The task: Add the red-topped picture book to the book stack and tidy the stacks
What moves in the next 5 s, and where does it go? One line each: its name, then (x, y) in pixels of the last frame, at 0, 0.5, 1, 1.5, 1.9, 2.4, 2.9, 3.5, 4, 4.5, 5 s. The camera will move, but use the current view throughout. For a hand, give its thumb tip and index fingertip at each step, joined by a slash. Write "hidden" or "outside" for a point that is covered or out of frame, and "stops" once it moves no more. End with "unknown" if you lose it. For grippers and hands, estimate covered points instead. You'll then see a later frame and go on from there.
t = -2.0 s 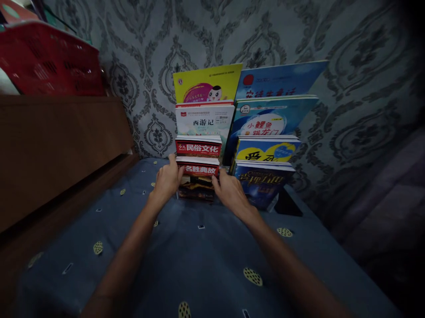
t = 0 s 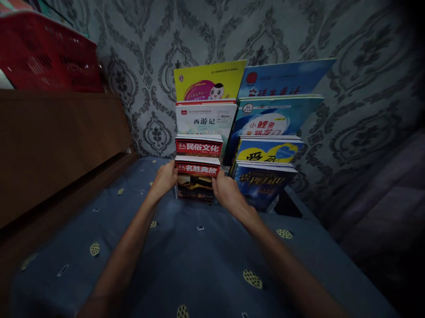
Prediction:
left hand: (175, 169)/(179, 167) (175, 169)/(176, 163) (178, 167)/(182, 155) (178, 167)/(182, 154) (179, 164)/(179, 155) (180, 163)/(181, 155) (183, 156)/(176, 143) (179, 146)/(177, 136) (179, 147)/(181, 131) (177, 146)/(182, 132) (179, 140)/(181, 127)
right hand: (214, 179)/(217, 177) (213, 180)/(215, 175) (207, 175)/(204, 158) (206, 171)/(204, 157) (205, 173)/(204, 154) (203, 174)/(204, 153) (205, 168)/(208, 149) (205, 162)/(213, 144) (211, 152)/(218, 130) (211, 148)/(218, 127) (212, 148)/(216, 130)

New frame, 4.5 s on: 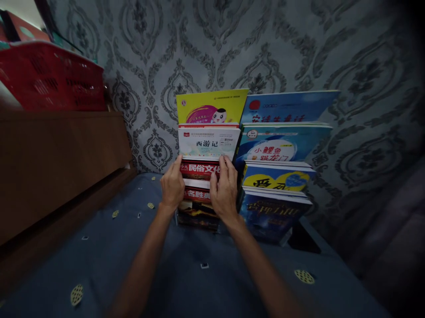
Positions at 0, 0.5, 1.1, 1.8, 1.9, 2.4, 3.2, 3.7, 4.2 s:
left hand: (177, 170)/(183, 154) (179, 165)/(182, 150) (171, 181)/(175, 177) (175, 183)/(178, 181) (175, 183)/(179, 182) (185, 180)/(182, 167) (193, 176)/(192, 158) (193, 186)/(197, 170) (199, 200)/(206, 185)
right hand: (214, 174)/(221, 153) (215, 175)/(219, 155) (218, 196)/(214, 178) (216, 202)/(223, 182) (217, 201)/(225, 181) (213, 194)/(209, 174) (215, 204)/(206, 187) (244, 224)/(233, 205) (221, 219)/(216, 197)

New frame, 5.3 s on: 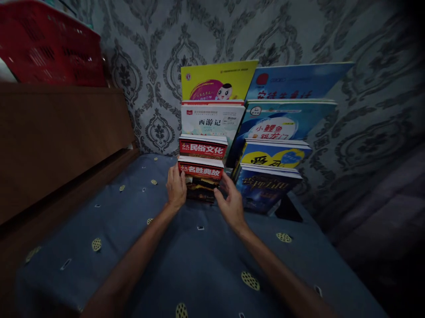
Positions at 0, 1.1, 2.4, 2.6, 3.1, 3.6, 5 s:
left hand: (182, 171)/(182, 162) (205, 174)/(204, 159) (175, 153)/(174, 146) (178, 159)/(181, 153) (182, 163)/(183, 156) (191, 156)/(181, 138) (211, 114)/(210, 99)
right hand: (215, 188)/(219, 169) (215, 220)/(219, 198) (218, 191)/(227, 172) (211, 182)/(223, 164) (212, 180)/(219, 164) (212, 180)/(222, 164) (284, 143)/(282, 118)

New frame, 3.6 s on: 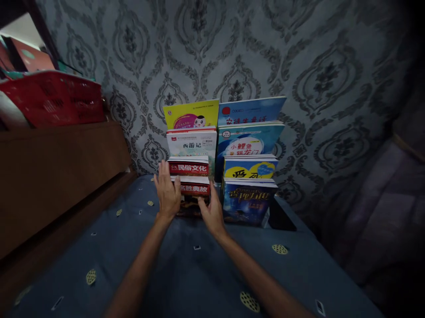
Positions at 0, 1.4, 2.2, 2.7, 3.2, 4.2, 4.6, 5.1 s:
left hand: (177, 176)/(169, 161) (191, 140)/(189, 128) (228, 176)/(222, 155) (231, 177)/(223, 160) (231, 195)/(222, 176) (221, 161)/(221, 143) (206, 148)/(215, 143) (210, 100)/(210, 97)
right hand: (200, 196)/(208, 180) (248, 160)/(243, 141) (267, 171)/(272, 152) (267, 169)/(269, 154) (268, 185)/(267, 177) (284, 146)/(285, 137) (284, 208)/(285, 200) (279, 219)/(285, 212)

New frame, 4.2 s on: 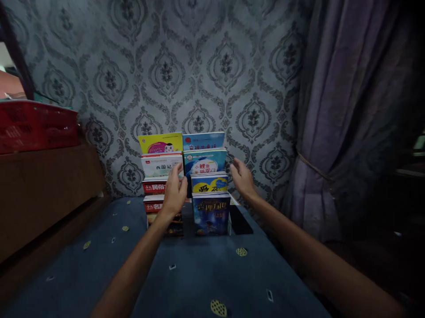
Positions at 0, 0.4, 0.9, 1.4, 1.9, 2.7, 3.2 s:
black smartphone: (240, 221) (237, 219) (239, 218) (237, 217) (235, 215) (211, 257) (178, 262)
left hand: (185, 179)/(184, 165) (172, 170)/(179, 166) (175, 133)/(176, 131) (178, 132)/(176, 137) (180, 139)/(173, 131) (206, 237)/(213, 236) (168, 235)/(193, 249)
right hand: (229, 166)/(231, 159) (240, 215)/(241, 208) (239, 225)/(244, 218) (237, 227)/(243, 218) (231, 226)/(239, 210) (216, 281)/(222, 249) (191, 257)/(187, 257)

